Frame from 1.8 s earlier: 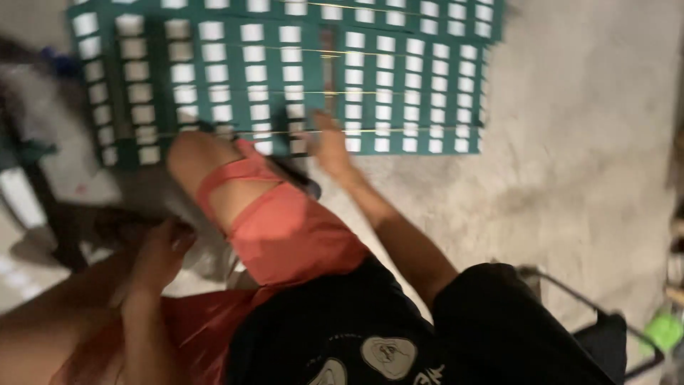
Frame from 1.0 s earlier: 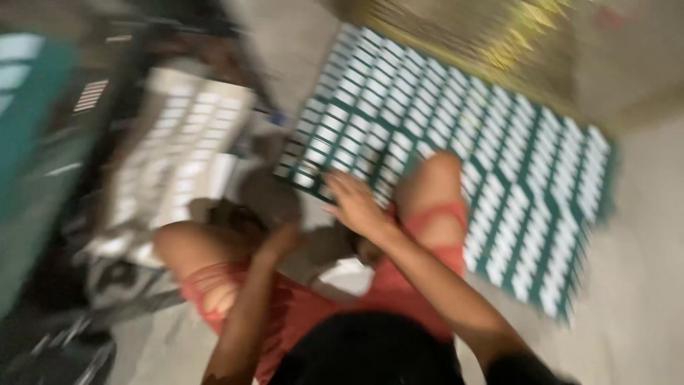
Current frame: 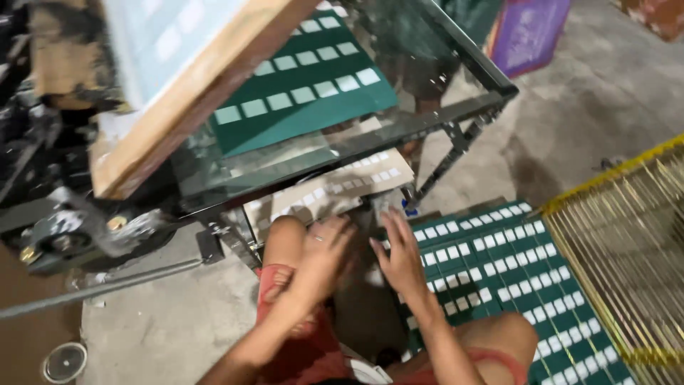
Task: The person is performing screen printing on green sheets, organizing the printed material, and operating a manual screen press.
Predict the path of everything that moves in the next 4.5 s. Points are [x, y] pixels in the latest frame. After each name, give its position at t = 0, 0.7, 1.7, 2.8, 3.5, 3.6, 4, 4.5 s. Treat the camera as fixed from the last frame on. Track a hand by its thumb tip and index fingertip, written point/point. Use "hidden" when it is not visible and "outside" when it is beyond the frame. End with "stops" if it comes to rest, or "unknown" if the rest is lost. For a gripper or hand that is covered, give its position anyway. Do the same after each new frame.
left hand: [352, 260]/[355, 229] [310, 222]/[289, 176] [307, 205]/[286, 157] [302, 202]/[293, 179] [309, 206]/[303, 184] [313, 206]/[307, 182] [312, 197]/[300, 175] [305, 199]/[296, 176]
right hand: [371, 241]/[382, 215] [308, 192]/[325, 141] [310, 195]/[317, 138] [307, 191]/[315, 138] [312, 193]/[327, 138] [317, 192]/[333, 137] [316, 190]/[323, 135] [307, 192]/[318, 136]

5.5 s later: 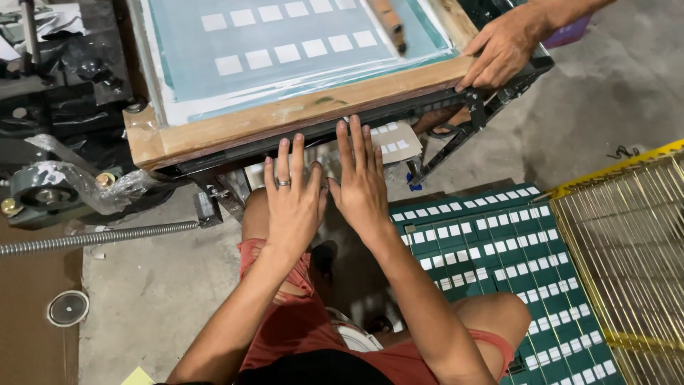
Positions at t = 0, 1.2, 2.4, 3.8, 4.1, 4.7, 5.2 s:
green sheet with white squares: hidden [379, 76] [359, 23] [458, 274] [460, 286] [484, 243] [497, 242]
left hand: [323, 190]/[315, 164] [325, 193]/[318, 169] [329, 202]/[324, 180] [402, 232]/[417, 218] [413, 234]/[426, 222] [427, 234]/[423, 224] [431, 256]/[435, 240]
right hand: [327, 180]/[343, 124] [352, 143]/[367, 107] outside [520, 344]/[512, 320] [506, 354]/[500, 333] [501, 303]/[507, 301] [507, 291]/[515, 291]

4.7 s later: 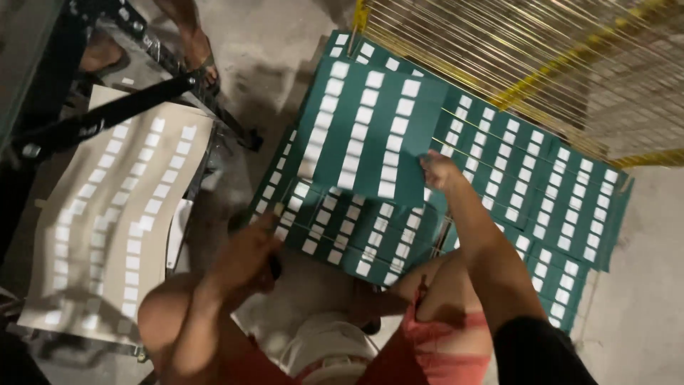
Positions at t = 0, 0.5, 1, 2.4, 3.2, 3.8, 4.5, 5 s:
green sheet with white squares: [360, 130] [376, 106] [369, 104] [340, 115] stops
left hand: [274, 230]/[266, 218] [305, 233]/[298, 210] [308, 231]/[303, 206] [282, 259]/[275, 229] [292, 302]/[288, 290] [293, 294]/[289, 280] [303, 300]/[292, 283] [299, 304]/[279, 274]
right hand: [419, 164]/[423, 153] [420, 137]/[426, 130] [414, 130]/[419, 128] [284, 258]/[282, 221] [275, 317]/[264, 295] [275, 291]/[259, 287] [284, 286]/[284, 278] [288, 287]/[281, 278]

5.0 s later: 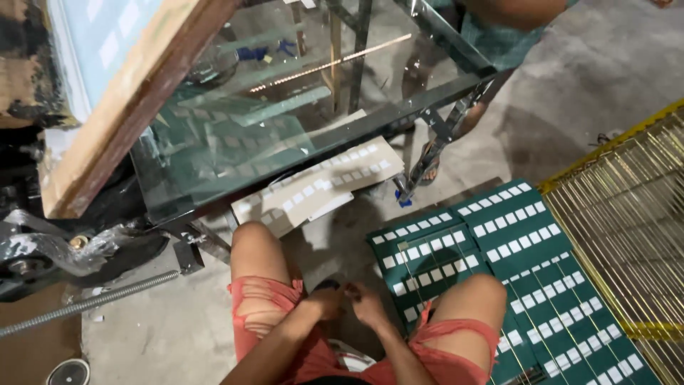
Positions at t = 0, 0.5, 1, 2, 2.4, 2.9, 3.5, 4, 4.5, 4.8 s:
left hand: [343, 313]/[348, 280] [346, 315]/[350, 284] [344, 317]/[350, 284] [330, 266]/[326, 245] [299, 210]/[277, 164] [306, 206]/[279, 161] [290, 200]/[265, 164] [286, 197]/[267, 162] [286, 193]/[268, 158] [294, 194]/[278, 157]
right hand: [349, 293]/[348, 283] [349, 294]/[351, 285] [348, 296]/[351, 285] [331, 195]/[333, 152] [316, 198]/[313, 144] [314, 200]/[314, 142] [303, 196]/[301, 142] [305, 194]/[303, 140] [305, 192]/[304, 137] [314, 187]/[316, 133]

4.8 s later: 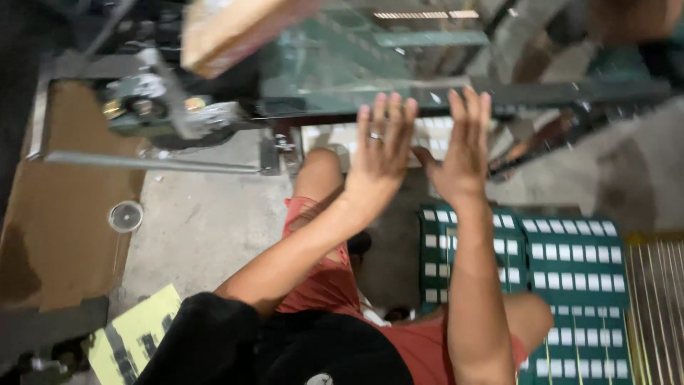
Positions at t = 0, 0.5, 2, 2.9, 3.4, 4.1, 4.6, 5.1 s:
left hand: [401, 149]/[407, 105] [406, 165]/[408, 110] [404, 166]/[403, 113] [402, 167]/[402, 115] [400, 168]/[401, 115] [390, 212]/[388, 159] [399, 182]/[398, 130] [403, 181]/[401, 128]
right hand: [419, 149]/[456, 94] [418, 154]/[455, 99] [413, 164]/[449, 107] [407, 166]/[448, 106] [407, 168]/[446, 108] [406, 181]/[442, 134] [406, 164]/[439, 113] [402, 167]/[443, 110]

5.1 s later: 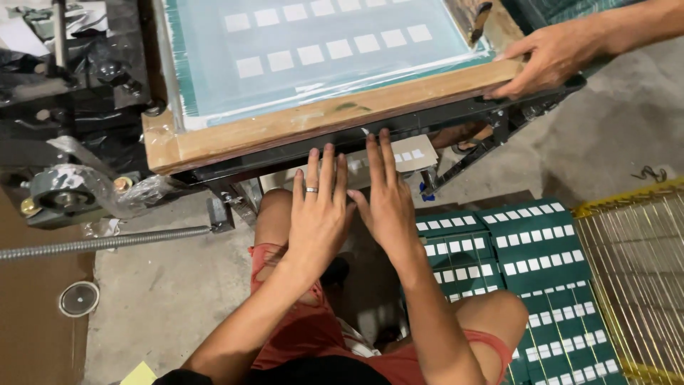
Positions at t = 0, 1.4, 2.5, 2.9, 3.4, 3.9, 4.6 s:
green sheet with white squares: hidden hidden [338, 31] [338, 33] [458, 135] [539, 364] [475, 342]
left hand: [354, 205]/[341, 157] [355, 199]/[338, 159] [361, 207]/[350, 172] [361, 204]/[354, 170] [327, 209]/[340, 211] [442, 252]/[457, 247] [398, 270]/[409, 258]
right hand: [350, 193]/[375, 135] [360, 203]/[375, 135] [432, 59]/[443, 70] [420, 36]/[422, 11] [641, 173]/[667, 161] outside outside

